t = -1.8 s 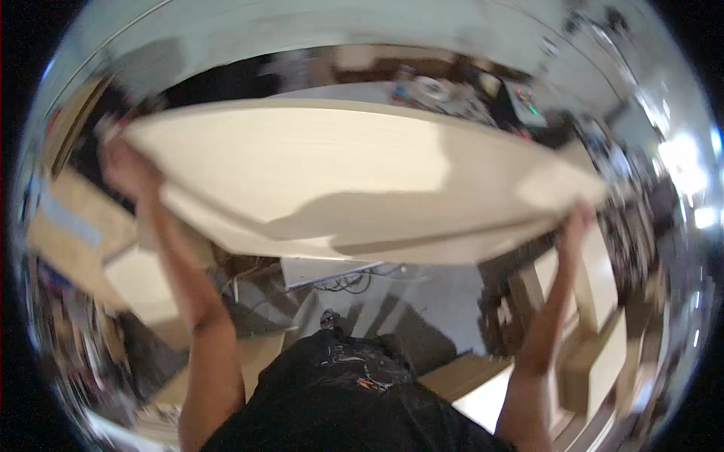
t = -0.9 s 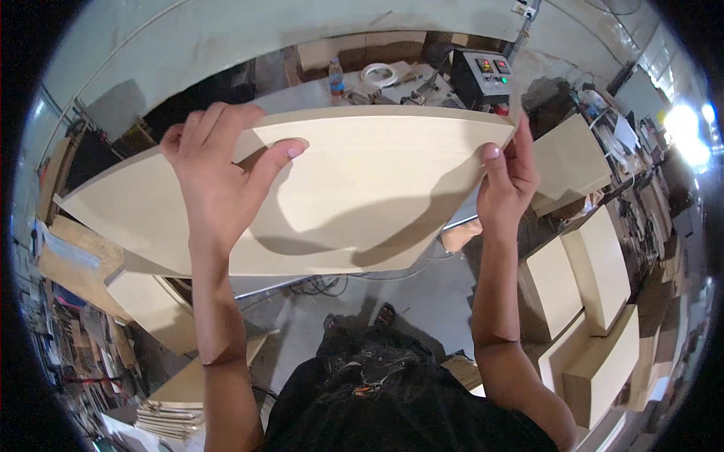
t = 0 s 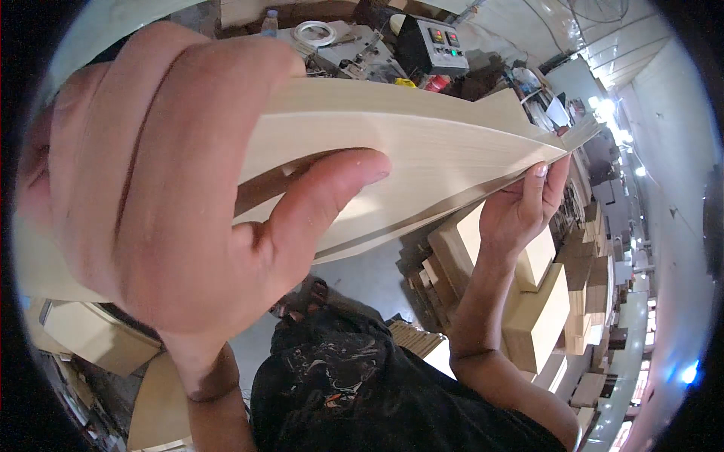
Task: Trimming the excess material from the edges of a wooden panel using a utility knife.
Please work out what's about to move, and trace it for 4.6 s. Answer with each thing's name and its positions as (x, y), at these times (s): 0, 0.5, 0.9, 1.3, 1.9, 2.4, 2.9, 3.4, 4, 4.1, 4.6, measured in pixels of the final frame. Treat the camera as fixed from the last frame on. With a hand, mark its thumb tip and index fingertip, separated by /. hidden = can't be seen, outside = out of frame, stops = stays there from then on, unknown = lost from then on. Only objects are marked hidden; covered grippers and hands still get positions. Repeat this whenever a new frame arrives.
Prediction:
large light wooden panel: (305, 169) (315, 163) (346, 178) (373, 186) (330, 255) (336, 274) (322, 266) (332, 239) (440, 143) (442, 166) (328, 231)
yellow and black utility knife: hidden (410, 98) (410, 98) (410, 98) (410, 98) (410, 98) (410, 98) (391, 99) (463, 131) (462, 169) (558, 205)
left hand: (326, 158)/(319, 61) (316, 147)/(293, 38) (325, 152)/(280, 53) (357, 179)/(167, 128) (187, 302)/(131, 263) (196, 346)/(124, 286) (163, 322)/(107, 261) (132, 211)/(89, 201) (454, 117)/(365, 74) (468, 123)/(448, 78) (543, 176)/(511, 114)
right hand: (546, 164)/(555, 132) (544, 160)/(558, 132) (538, 166)/(552, 138) (503, 143)/(471, 119) (306, 82)/(299, 75) (259, 102)/(260, 97) (366, 78)/(364, 75) (389, 103)/(386, 97) (466, 113)/(458, 111) (472, 143)/(461, 139) (572, 224)/(576, 199)

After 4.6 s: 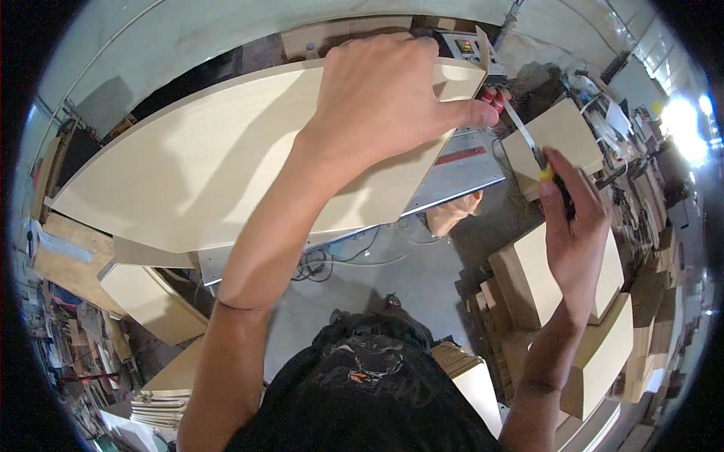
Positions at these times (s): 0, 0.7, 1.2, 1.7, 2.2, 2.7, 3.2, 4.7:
large light wooden panel: (255, 164) (295, 164) (297, 162) (302, 171) (288, 188) (258, 298) (223, 341) (265, 275)
yellow and black utility knife: (545, 172) (541, 139) (539, 130) (531, 107) (537, 125) (490, 232) (458, 324) (369, 369)
left hand: (476, 123)/(421, 74) (495, 119)/(435, 80) (489, 113)/(435, 88) (484, 122)/(439, 97) (439, 134)/(424, 93) (68, 288)/(77, 272) (154, 363)/(152, 349) (176, 288)/(193, 282)
right hand: (549, 182)/(553, 154) (549, 149)/(546, 126) (549, 144)/(543, 119) (530, 112)/(529, 103) (498, 100)/(491, 105) (497, 201)/(477, 201) (454, 337)/(441, 332) (364, 360)/(366, 358)

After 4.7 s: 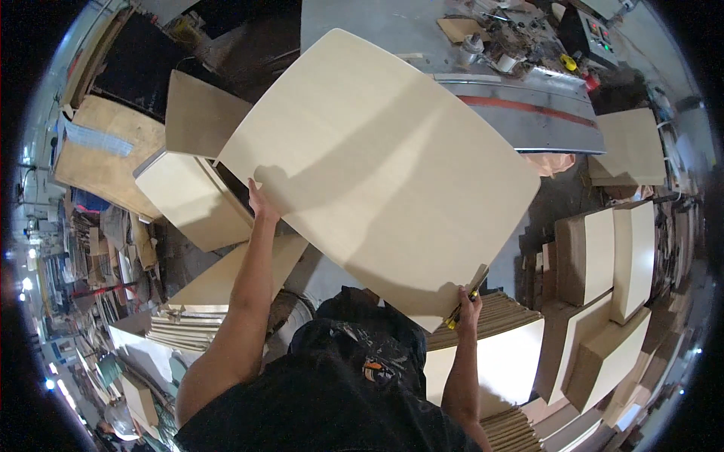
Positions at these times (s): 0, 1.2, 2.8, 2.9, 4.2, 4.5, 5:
large light wooden panel: (379, 175) (392, 173) (382, 187) (383, 186) (376, 193) (376, 207) (372, 169)
yellow and black utility knife: (467, 299) (432, 324) (450, 287) (454, 284) (533, 237) (535, 250) (513, 178)
left hand: (250, 180)/(272, 175) (381, 268)/(388, 270) (378, 285)/(384, 285) (376, 285)/(382, 286) (342, 285)/(349, 288) (338, 275)/(349, 283) (331, 278)/(339, 276)
right hand: (464, 288)/(462, 288) (447, 311)/(443, 308) (442, 292)/(454, 289) (447, 288)/(458, 285) (526, 233)/(530, 231) (533, 235)/(531, 234) (507, 178)/(514, 172)

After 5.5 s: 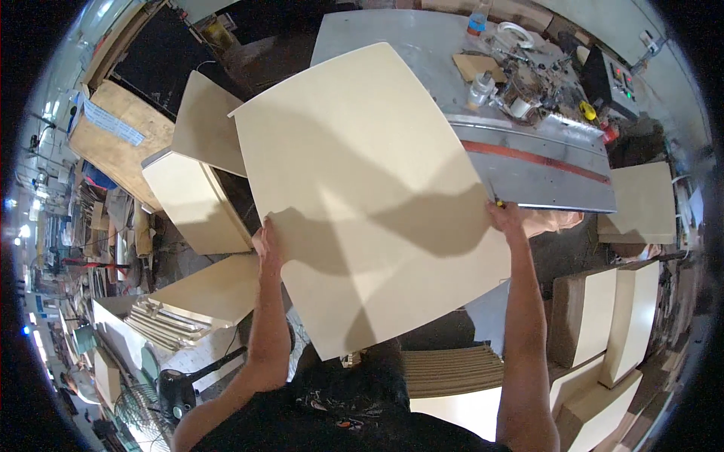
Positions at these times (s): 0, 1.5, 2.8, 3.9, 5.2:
large light wooden panel: (368, 198) (518, 247) (504, 243) stops
yellow and black utility knife: (500, 205) (451, 371) (470, 351) (393, 343) (420, 343)
left hand: (266, 222)/(276, 224) (546, 162)/(529, 162) (429, 307)/(426, 312) (431, 285)/(429, 296) (433, 290)/(432, 297)
right hand: (490, 203)/(494, 197) (461, 361)/(454, 356) (486, 344)/(472, 341) (389, 337)/(390, 346) (414, 344)/(416, 350)

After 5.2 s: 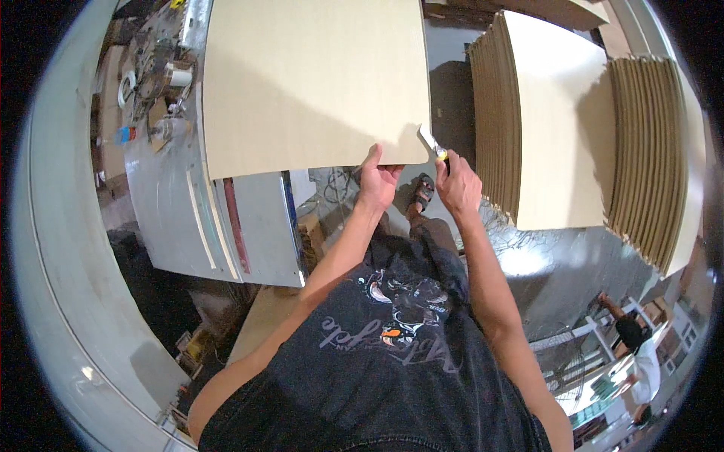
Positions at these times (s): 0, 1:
yellow and black utility knife: (441, 154) (436, 13)
left hand: (375, 145)/(387, 141) (370, 168)/(380, 162)
right hand: (441, 163)/(450, 157) (435, 15)/(446, 16)

